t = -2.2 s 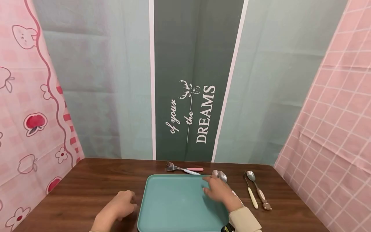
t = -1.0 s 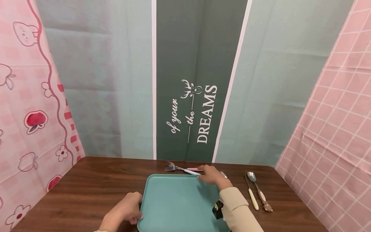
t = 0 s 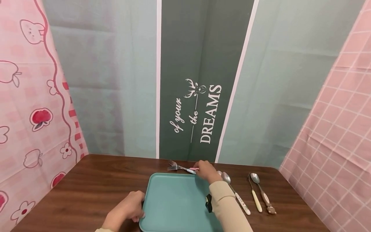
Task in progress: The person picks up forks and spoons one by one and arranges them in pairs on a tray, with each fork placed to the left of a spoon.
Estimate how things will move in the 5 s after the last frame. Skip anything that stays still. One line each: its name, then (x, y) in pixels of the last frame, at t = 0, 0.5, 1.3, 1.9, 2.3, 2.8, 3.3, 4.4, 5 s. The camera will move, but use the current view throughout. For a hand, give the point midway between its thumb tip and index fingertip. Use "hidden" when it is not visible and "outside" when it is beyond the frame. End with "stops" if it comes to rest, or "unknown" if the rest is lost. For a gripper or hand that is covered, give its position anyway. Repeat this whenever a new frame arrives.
fork with light blue handle: (186, 169) (186, 169) (188, 169) (188, 168) (189, 168) (188, 168) (186, 171) (185, 178) (182, 181)
right hand: (198, 173) (199, 174) (201, 174) (202, 175) (202, 174) (199, 175) (198, 176) (194, 184) (191, 189)

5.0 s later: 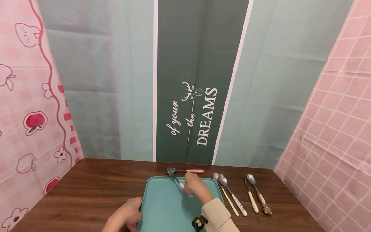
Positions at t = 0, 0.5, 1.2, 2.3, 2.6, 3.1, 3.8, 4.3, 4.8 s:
fork with light blue handle: (179, 183) (173, 189) (166, 195) (156, 203) (156, 204) (154, 204) stops
right hand: (189, 191) (183, 198) (176, 204) (161, 219) (158, 219) (153, 220) (152, 222) (152, 221) (158, 217)

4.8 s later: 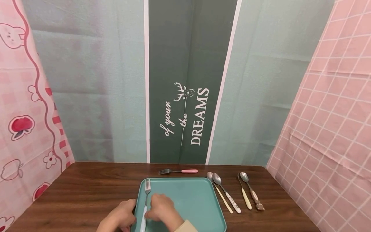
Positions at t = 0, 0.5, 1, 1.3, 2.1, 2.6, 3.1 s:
right hand: (152, 218) (160, 213) (162, 211) (169, 207) (187, 198) (201, 196) (212, 195)

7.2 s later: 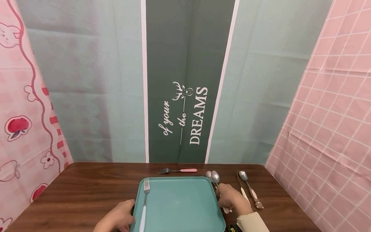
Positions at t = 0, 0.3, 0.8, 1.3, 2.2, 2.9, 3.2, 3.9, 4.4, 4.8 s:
spoon with white patterned handle: (220, 192) (215, 193) (204, 193) (195, 194) (183, 200) (174, 202) (169, 202) (162, 203) (158, 203) (157, 203)
right hand: (227, 205) (219, 205) (208, 205) (200, 208) (186, 216) (176, 218) (171, 221) (164, 223) (160, 223) (158, 221)

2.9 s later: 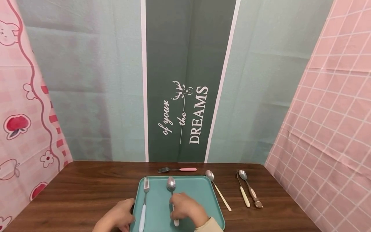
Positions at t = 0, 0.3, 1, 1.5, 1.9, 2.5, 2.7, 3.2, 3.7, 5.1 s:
spoon with white patterned handle: (173, 201) (168, 202) (162, 202) (158, 203) stops
right hand: (175, 218) (170, 220) (163, 222) (160, 222) (158, 221) (156, 220) (155, 220) (163, 213) (166, 211) (183, 178)

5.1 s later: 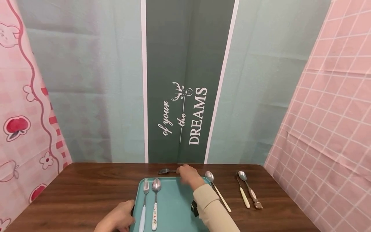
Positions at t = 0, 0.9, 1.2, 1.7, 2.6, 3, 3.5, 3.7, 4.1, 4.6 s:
fork with pink handle: (176, 171) (177, 171) (179, 171) (179, 174) (184, 173) (187, 167) (187, 166) (188, 166) (189, 167) (187, 176)
right hand: (182, 179) (187, 175) (188, 175) (189, 175) (190, 175) (194, 170) (194, 170) (194, 170) (197, 175) (195, 184)

